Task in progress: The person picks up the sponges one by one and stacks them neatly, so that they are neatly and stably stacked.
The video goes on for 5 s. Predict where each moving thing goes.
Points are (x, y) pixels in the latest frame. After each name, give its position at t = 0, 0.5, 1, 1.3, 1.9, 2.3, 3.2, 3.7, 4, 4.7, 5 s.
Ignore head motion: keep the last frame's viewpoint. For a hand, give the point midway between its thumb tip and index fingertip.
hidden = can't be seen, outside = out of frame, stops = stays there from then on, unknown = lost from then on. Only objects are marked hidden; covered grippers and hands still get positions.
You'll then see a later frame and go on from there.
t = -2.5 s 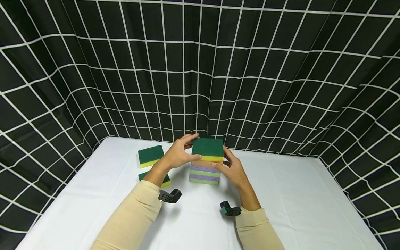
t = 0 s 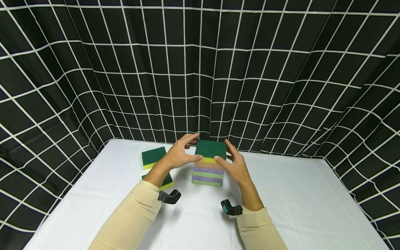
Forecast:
green and yellow sponge: (160, 181) (160, 181) (160, 181) (160, 181) (160, 181) (160, 181) (157, 182) (158, 181) (157, 179) (152, 166) (154, 160)
left hand: (205, 145) (196, 140) (172, 144) (161, 149) (141, 158) (141, 165) (152, 177) (152, 182) (151, 179) (144, 168) (145, 162)

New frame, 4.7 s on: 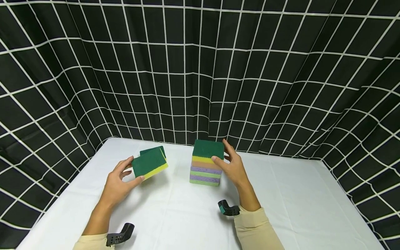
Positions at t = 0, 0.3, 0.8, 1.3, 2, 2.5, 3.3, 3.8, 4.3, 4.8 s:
green and yellow sponge: (150, 165) (152, 158) (157, 148) (167, 143) (183, 141) (194, 139) (203, 140) (208, 142) stops
left hand: (142, 167) (143, 161) (148, 150) (158, 144) (174, 141) (186, 138) (197, 138) (202, 138) stops

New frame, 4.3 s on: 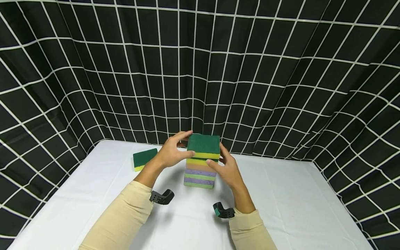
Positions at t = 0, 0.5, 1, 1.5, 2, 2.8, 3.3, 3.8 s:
left hand: (197, 142) (197, 142) (198, 142) (199, 142) (198, 142) (187, 131) (166, 123) (148, 126)
right hand: (216, 150) (216, 150) (216, 150) (220, 150) (220, 142) stops

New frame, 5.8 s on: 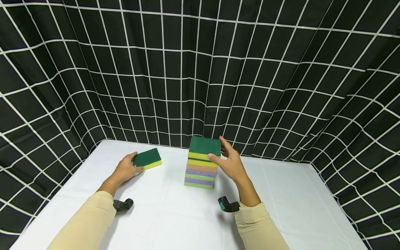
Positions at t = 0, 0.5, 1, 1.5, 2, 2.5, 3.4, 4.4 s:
green and yellow sponge: (148, 159) (141, 157) (140, 152) (148, 142) (158, 138) (170, 134) (188, 135) (203, 138)
left hand: (143, 159) (136, 157) (134, 152) (141, 144) (151, 139) (163, 135) (181, 133) (198, 135)

